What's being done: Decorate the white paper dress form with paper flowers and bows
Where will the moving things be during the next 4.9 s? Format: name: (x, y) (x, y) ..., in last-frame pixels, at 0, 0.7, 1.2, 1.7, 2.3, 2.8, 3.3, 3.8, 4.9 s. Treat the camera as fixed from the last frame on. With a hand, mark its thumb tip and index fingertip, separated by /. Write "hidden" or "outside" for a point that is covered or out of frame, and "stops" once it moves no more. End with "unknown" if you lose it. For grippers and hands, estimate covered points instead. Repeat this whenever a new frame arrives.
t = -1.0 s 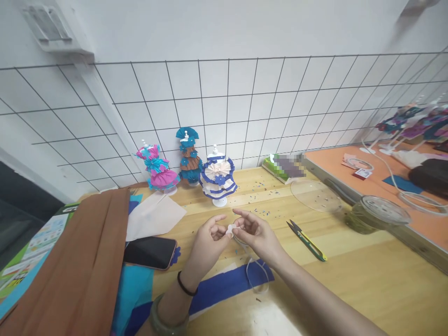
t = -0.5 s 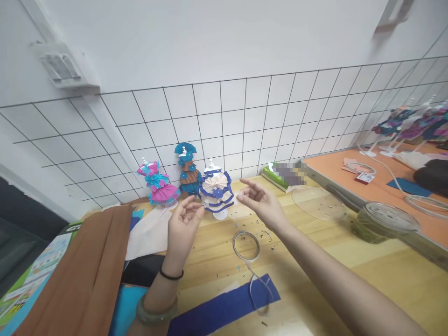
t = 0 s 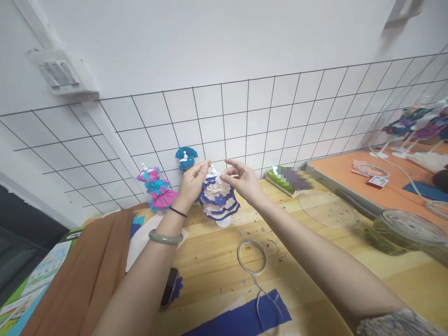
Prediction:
left hand: (209, 166)/(212, 162) (214, 168)/(215, 166) (214, 168)/(216, 166) (215, 167)/(216, 166) (213, 167)/(215, 166) (214, 167)/(215, 166) (213, 167)/(214, 166) (214, 165)/(214, 165) (203, 169)/(200, 159)
right hand: (223, 176)/(224, 160) (223, 177)/(222, 160) (221, 177)/(222, 160) (220, 177)/(222, 162) (223, 175)/(224, 164) (219, 177)/(221, 164) (222, 175)/(222, 164) (259, 180)/(256, 171) (319, 274)/(310, 259)

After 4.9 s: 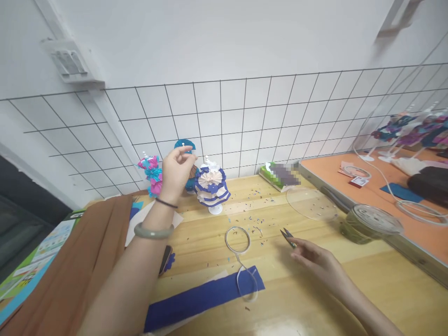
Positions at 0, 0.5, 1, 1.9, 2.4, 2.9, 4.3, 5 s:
dark blue paper strip: (204, 298) (209, 297) (213, 296) (216, 294) (207, 295) (210, 288) stops
thin white tape strip: (246, 282) (246, 282) (246, 282) (239, 283) (246, 243) (235, 238) (229, 238) (237, 247)
left hand: (197, 157)/(195, 150) (206, 275)/(210, 269) (214, 303)/(217, 287) (209, 297)/(216, 292) (207, 288)/(211, 280) (239, 238)/(238, 245) (230, 233)/(229, 238) (241, 245)/(245, 246)
right hand: (291, 252)/(286, 242) (267, 267)/(257, 266) (252, 293)/(247, 269) (260, 293)/(250, 298) (247, 244)/(249, 253) (234, 231)/(231, 234) (240, 249)/(234, 251) (244, 245)/(237, 246)

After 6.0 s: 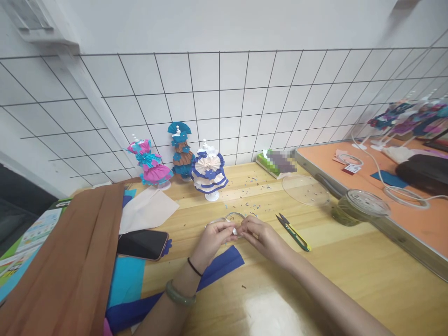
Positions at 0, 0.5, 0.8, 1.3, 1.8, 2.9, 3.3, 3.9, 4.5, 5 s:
yellow and black thread snips: (293, 232) (293, 232) (293, 232) (288, 227) (253, 222) (264, 239) (256, 239) (253, 234) (249, 217) (282, 205)
left hand: (238, 229)/(240, 227) (238, 232)/(239, 232) (237, 232)/(238, 232) (238, 235)/(235, 228) (241, 237)/(237, 233) (238, 234)/(235, 232) (240, 237)/(236, 234) (240, 238)/(236, 234) (239, 237)/(235, 231) (237, 235)/(233, 229)
right hand: (242, 232)/(238, 238) (242, 230)/(238, 236) (243, 229)/(231, 227) (291, 230)/(285, 225) (248, 223)/(247, 218) (254, 226)/(252, 242) (246, 229)/(244, 244) (248, 224)/(247, 237) (246, 218)/(247, 221) (276, 208)/(284, 196)

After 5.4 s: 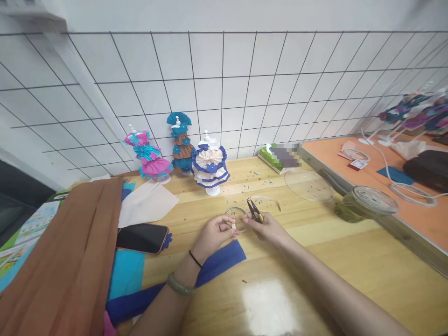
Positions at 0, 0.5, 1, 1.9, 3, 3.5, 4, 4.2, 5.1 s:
yellow and black thread snips: (257, 214) (247, 214) (249, 219) (246, 230) (308, 232) (322, 245) stops
thin white tape strip: (233, 225) (235, 225) (235, 228) (234, 230) (232, 229) (237, 236) (245, 229) (258, 232) hidden
left hand: (239, 232)/(235, 225) (240, 233)/(235, 228) (239, 232)/(235, 227) (242, 237)/(237, 229) (239, 235)/(232, 210) (238, 230)/(234, 209) (218, 211)/(229, 207) (216, 209)/(232, 211) (226, 213)/(242, 223)
right hand: (242, 222)/(242, 225) (237, 223)/(243, 229) (249, 221)/(250, 230) (242, 232)/(246, 237) (307, 234)/(307, 230) (243, 240)/(240, 239) (259, 234)/(250, 232) (268, 229)/(261, 226) (254, 223)/(250, 226)

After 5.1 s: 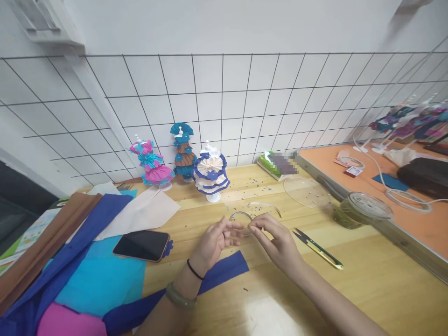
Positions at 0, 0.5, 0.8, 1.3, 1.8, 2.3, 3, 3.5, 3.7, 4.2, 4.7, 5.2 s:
left hand: (227, 218)/(242, 228) (240, 228)/(249, 230) (246, 233)/(252, 237) (246, 240)/(247, 244) (246, 242)/(244, 242) (246, 241)/(244, 237) (236, 233)/(242, 231) (228, 228)/(233, 237) (225, 220)/(236, 233) (217, 214)/(240, 223) (216, 212)/(240, 216) (216, 214)/(239, 215)
right hand: (254, 229)/(250, 232) (251, 239)/(240, 232) (251, 235)/(244, 233) (247, 233)/(247, 239) (250, 231)/(247, 236) (245, 239)/(241, 241) (250, 241)/(242, 231) (244, 242)/(239, 232) (243, 241)/(234, 229) (246, 230)/(236, 223) (247, 234)/(235, 221) (248, 230)/(237, 217)

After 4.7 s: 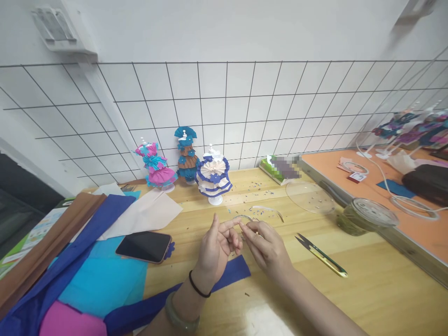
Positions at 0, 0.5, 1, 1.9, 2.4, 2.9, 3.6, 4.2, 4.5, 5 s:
left hand: (219, 215)/(242, 219) (219, 217)/(241, 218) (230, 223)/(246, 226) (225, 221)/(242, 218) (224, 220)/(241, 217) (222, 219)/(244, 223) (227, 221)/(249, 228) (225, 220)/(247, 225) (231, 226)/(248, 225) (234, 230)/(249, 226)
right hand: (249, 237)/(238, 224) (251, 233)/(239, 220) (251, 236)/(240, 220) (251, 235)/(241, 219) (253, 236)/(241, 222) (250, 229)/(245, 223) (250, 230)/(242, 226) (253, 230)/(245, 226) stops

